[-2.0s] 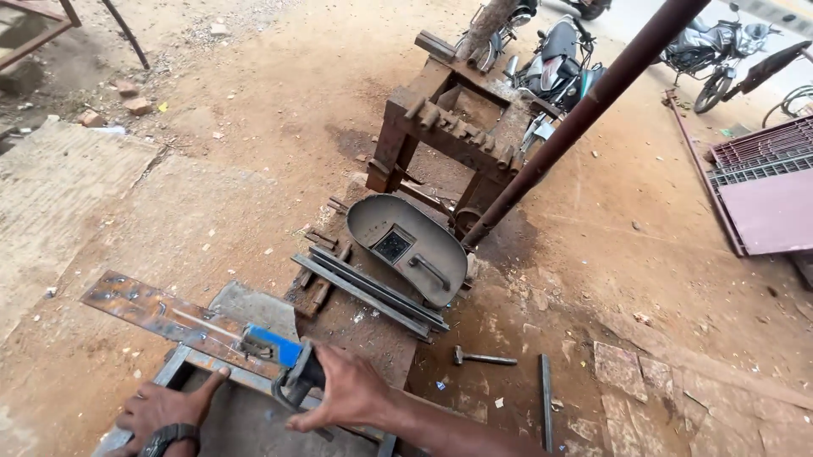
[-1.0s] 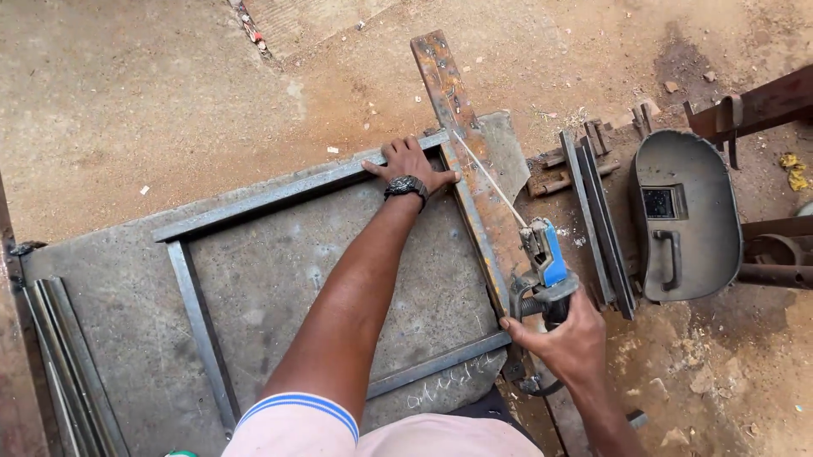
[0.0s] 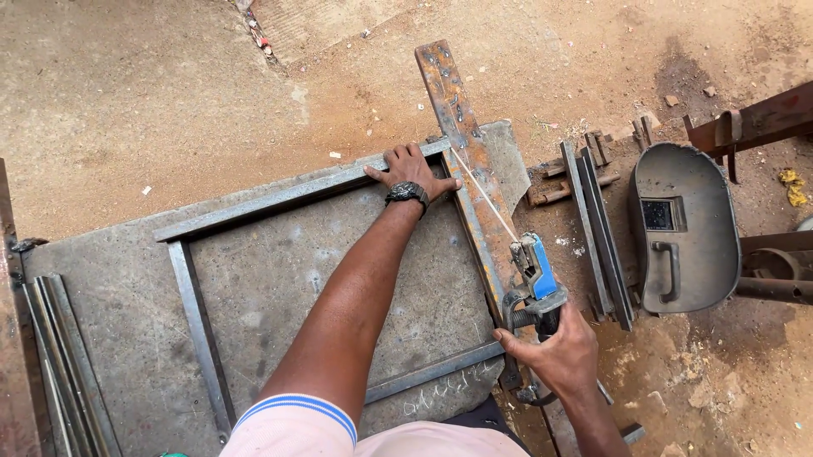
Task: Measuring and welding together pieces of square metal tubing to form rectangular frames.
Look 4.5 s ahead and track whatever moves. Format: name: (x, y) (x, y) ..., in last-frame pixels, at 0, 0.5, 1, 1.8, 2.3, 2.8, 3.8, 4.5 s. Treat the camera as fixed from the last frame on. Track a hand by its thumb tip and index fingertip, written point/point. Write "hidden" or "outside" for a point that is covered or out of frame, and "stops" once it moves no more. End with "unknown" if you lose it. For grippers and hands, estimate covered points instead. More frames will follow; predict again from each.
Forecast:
blue welding electrode holder: (541, 286) (541, 281) (547, 283) (542, 275) (543, 266) (575, 272) (547, 282) (547, 284)
right hand: (499, 336)/(541, 293) (500, 333)/(538, 301) (501, 335)/(544, 300) (501, 333)/(544, 296) (500, 322)/(545, 284) (530, 320)/(562, 298) (503, 331)/(540, 295) (504, 332)/(542, 301)

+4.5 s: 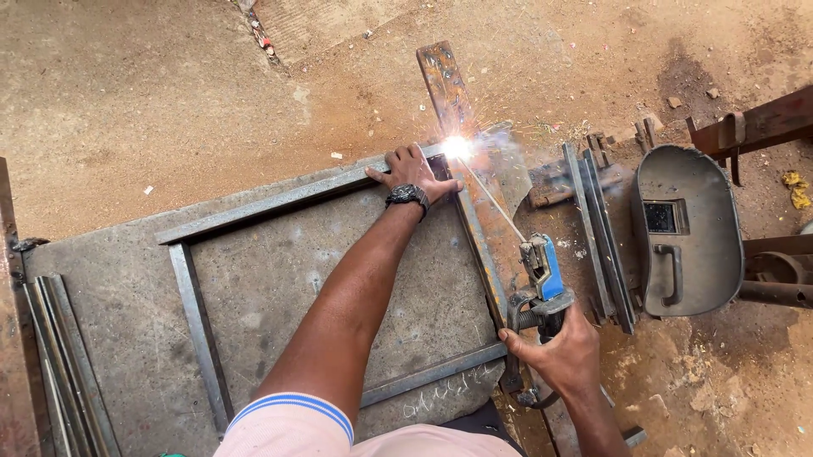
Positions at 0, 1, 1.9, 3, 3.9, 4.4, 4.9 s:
blue welding electrode holder: (547, 286) (714, 414) hidden (574, 401) stops
rectangular square-tube metal frame: (342, 296) (342, 296) (342, 296) (339, 296) (343, 287) (344, 288) (322, 291)
left hand: (460, 191)/(411, 150) (460, 190)/(411, 152) (462, 189)/(410, 153) (234, 203)/(236, 200) (233, 205)/(237, 201) (231, 208)/(235, 199) (240, 368)/(196, 339)
right hand: (504, 334)/(542, 304) (652, 381)/(683, 384) (569, 348)/(589, 337) (489, 312)/(509, 291) (495, 306)/(513, 282) (496, 304)/(516, 279) (481, 353)/(518, 326)

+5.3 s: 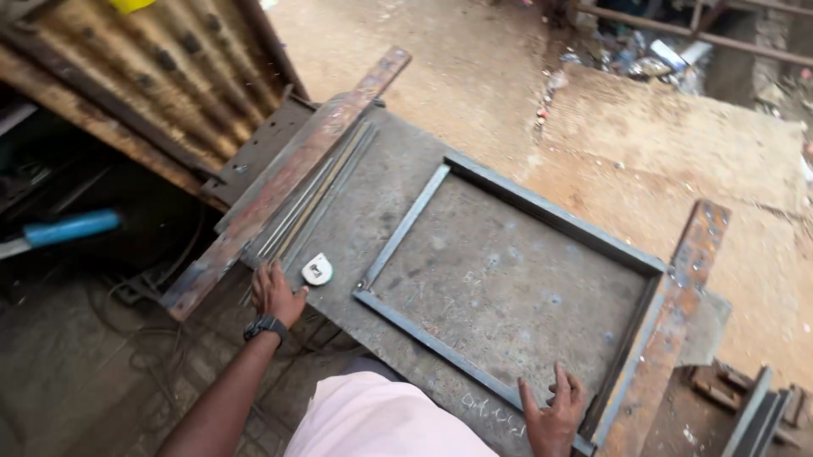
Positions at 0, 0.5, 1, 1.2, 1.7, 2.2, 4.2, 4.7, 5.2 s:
straight square metal tube: hidden (321, 197) (308, 196) (308, 207) (435, 323) (440, 360) hidden hidden (457, 369)
left hand: (304, 288)/(275, 257) (299, 238)/(297, 232) (286, 212)/(285, 214) (300, 218)/(295, 219) (349, 331)/(350, 336) (395, 351)/(410, 332) unknown
right hand: (523, 384)/(559, 365) (514, 354)/(564, 355) (449, 390)/(488, 398) (429, 366)/(474, 368) (478, 335)/(479, 329) (498, 403)/(493, 405) outside outside outside

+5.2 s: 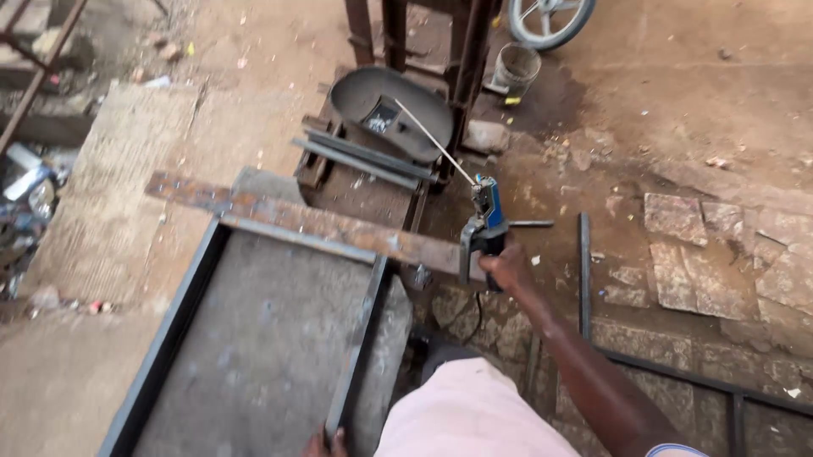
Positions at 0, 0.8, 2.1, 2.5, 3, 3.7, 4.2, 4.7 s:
blue welding electrode holder: (488, 222) (486, 333) (470, 328) (487, 319) (471, 339) stops
straight square metal tube: (357, 355) (342, 375) stops
left hand: (341, 441)/(326, 433) (338, 417)/(320, 410) stops
right hand: (480, 261)/(482, 246) (473, 391)/(493, 347) (464, 389)/(482, 341) (479, 369)/(493, 336) (469, 394)/(488, 330) stops

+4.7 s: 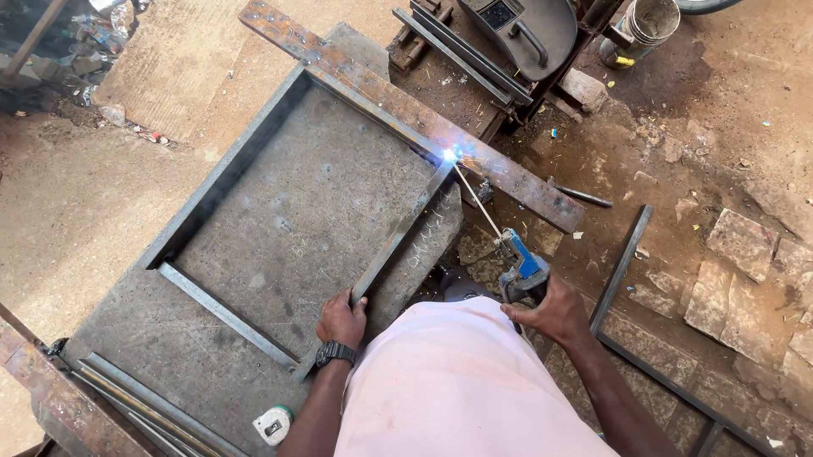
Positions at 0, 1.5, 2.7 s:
blue welding electrode holder: (523, 264) (547, 259) (597, 213)
straight square metal tube: (375, 268) (372, 267) (399, 236)
left hand: (363, 301)/(349, 288) (361, 301)/(346, 289) (397, 248)/(368, 226)
right hand: (502, 314)/(533, 269) (511, 299)/(541, 275) (561, 247)/(578, 227)

